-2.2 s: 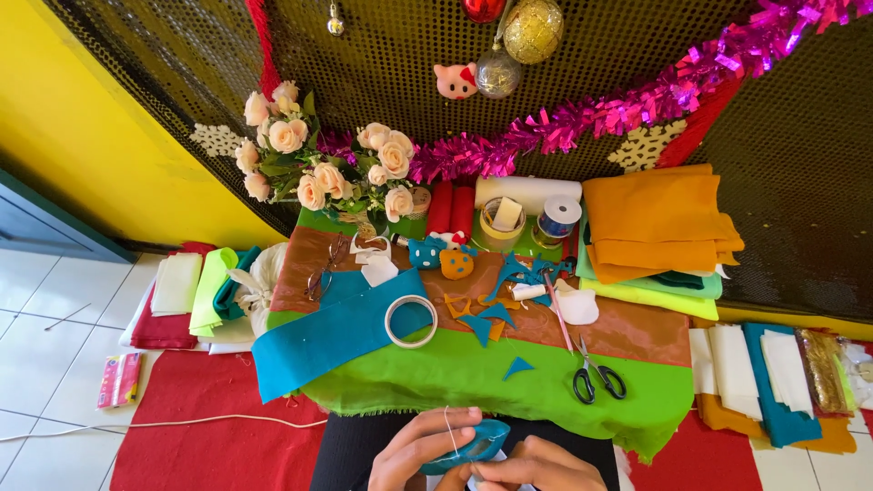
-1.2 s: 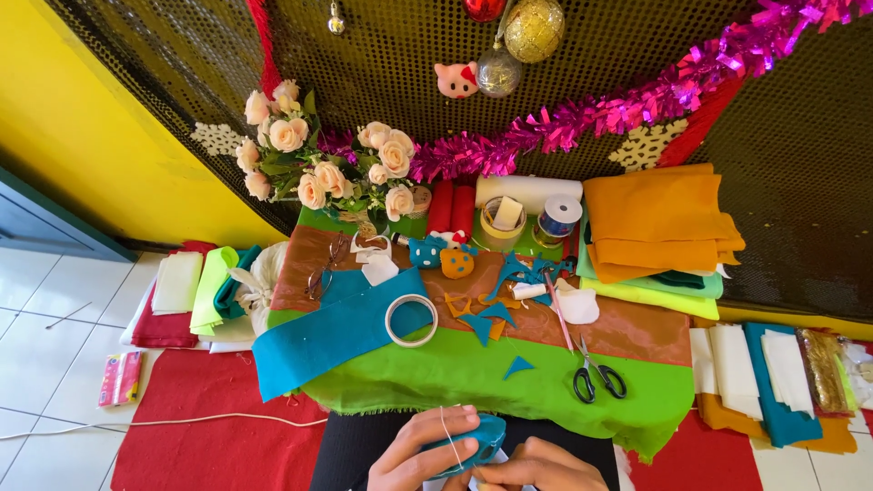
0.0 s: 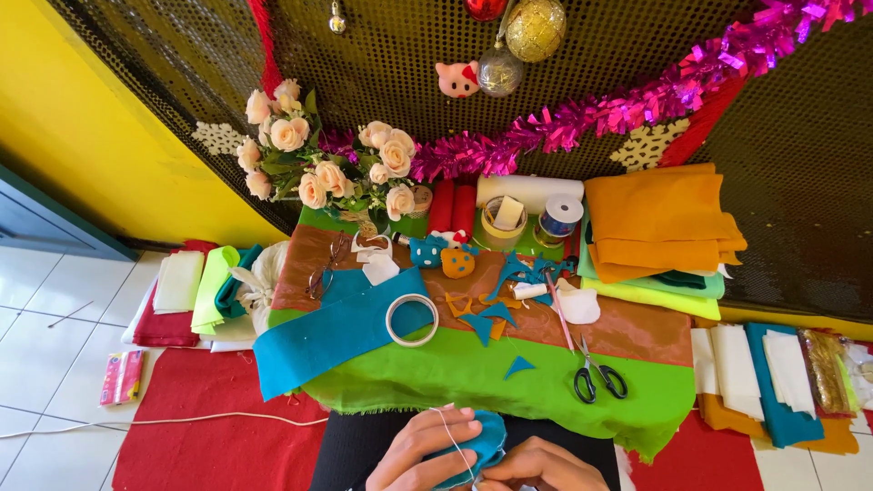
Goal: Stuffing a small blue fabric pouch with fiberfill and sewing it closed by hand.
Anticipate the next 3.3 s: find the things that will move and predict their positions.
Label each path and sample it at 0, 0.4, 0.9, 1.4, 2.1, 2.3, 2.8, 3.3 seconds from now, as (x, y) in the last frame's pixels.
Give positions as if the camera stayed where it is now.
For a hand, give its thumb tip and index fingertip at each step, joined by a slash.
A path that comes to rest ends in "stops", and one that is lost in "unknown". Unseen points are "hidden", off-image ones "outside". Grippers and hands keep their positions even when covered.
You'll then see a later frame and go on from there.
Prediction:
small blue felt pouch: (475, 445) (473, 447) (460, 471) (464, 474) (414, 470) (410, 469) (401, 434) (396, 419)
sewing needle with white thread: (479, 476) (489, 470) (486, 434) (530, 415) (492, 478) (491, 480) (524, 435) (576, 429)
left hand: (483, 487)/(474, 458) (483, 475)/(475, 458) (485, 484)/(480, 464) (460, 477)/(473, 454) (409, 473)/(440, 413) (407, 469)/(438, 408) (397, 427)/(416, 401) (413, 426)/(417, 401)
right hand: (484, 490)/(490, 483) (491, 490)/(504, 470) (492, 457)/(484, 446) (546, 399)/(541, 401) (491, 479)/(499, 487) (493, 478)/(497, 484) (526, 433)/(528, 439) (579, 432)/(575, 427)

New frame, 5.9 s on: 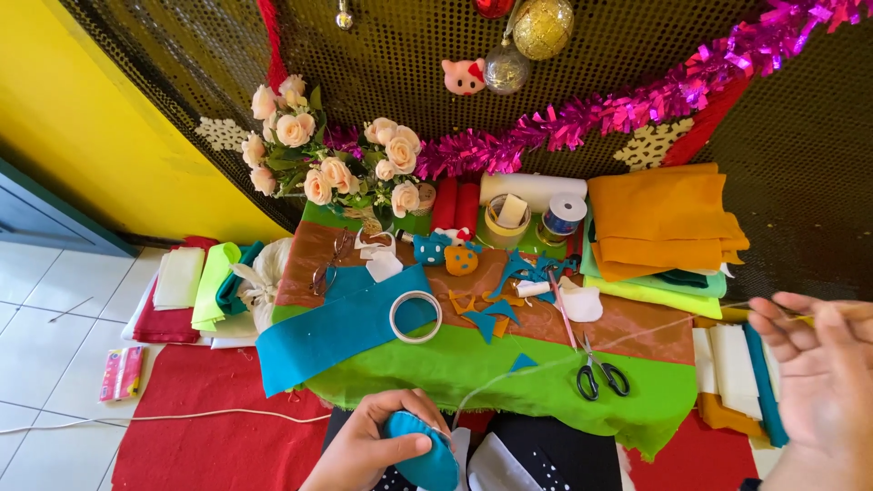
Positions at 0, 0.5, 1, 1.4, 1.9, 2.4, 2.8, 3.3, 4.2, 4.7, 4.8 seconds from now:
small blue felt pouch: (423, 453) (418, 455) (426, 477) (436, 448) (471, 430) stops
sewing needle with white thread: (805, 318) (831, 315) (856, 312) (648, 338) (551, 384) (488, 441) (481, 456) stops
left hand: (434, 441)/(433, 426) (439, 453)/(423, 452) outside/(454, 484) (419, 453)/(456, 417) (472, 444)/(472, 396) (483, 453)/(485, 418) (484, 460)/(485, 426) (486, 459)/(488, 432) (492, 455)/(494, 441) stops

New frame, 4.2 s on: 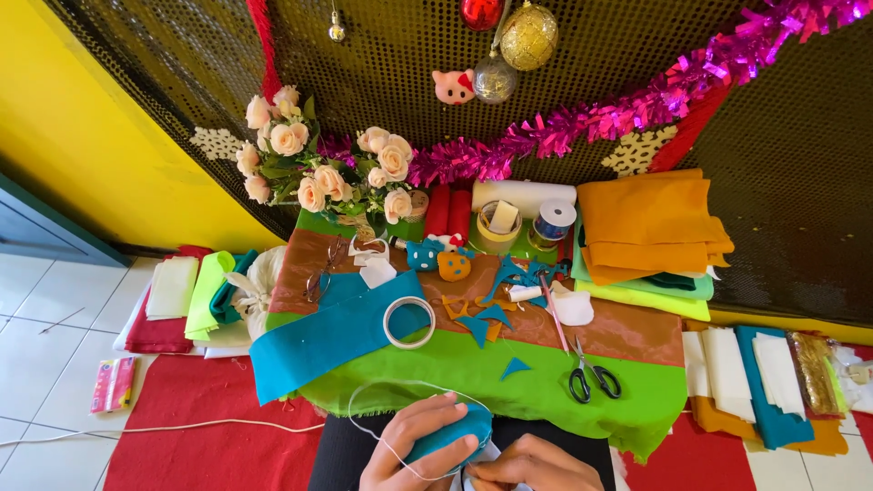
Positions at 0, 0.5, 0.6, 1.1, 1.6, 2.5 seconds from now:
small blue felt pouch: (452, 435) (456, 436) (457, 436) (463, 441) (461, 468) (429, 432)
sewing needle with white thread: (464, 469) (467, 468) (467, 468) (479, 467) (475, 431) (788, 425)
left hand: (479, 461)/(480, 446) (475, 461)/(477, 443) (475, 465)/(477, 444) (485, 469)/(485, 446) (471, 485)/(478, 458) (432, 440)/(448, 414)
right hand: outside/(475, 487) (479, 490)/(477, 483) (478, 483)/(477, 479) (483, 479)/(490, 467) (486, 454)/(481, 450) (824, 425)/(819, 409)

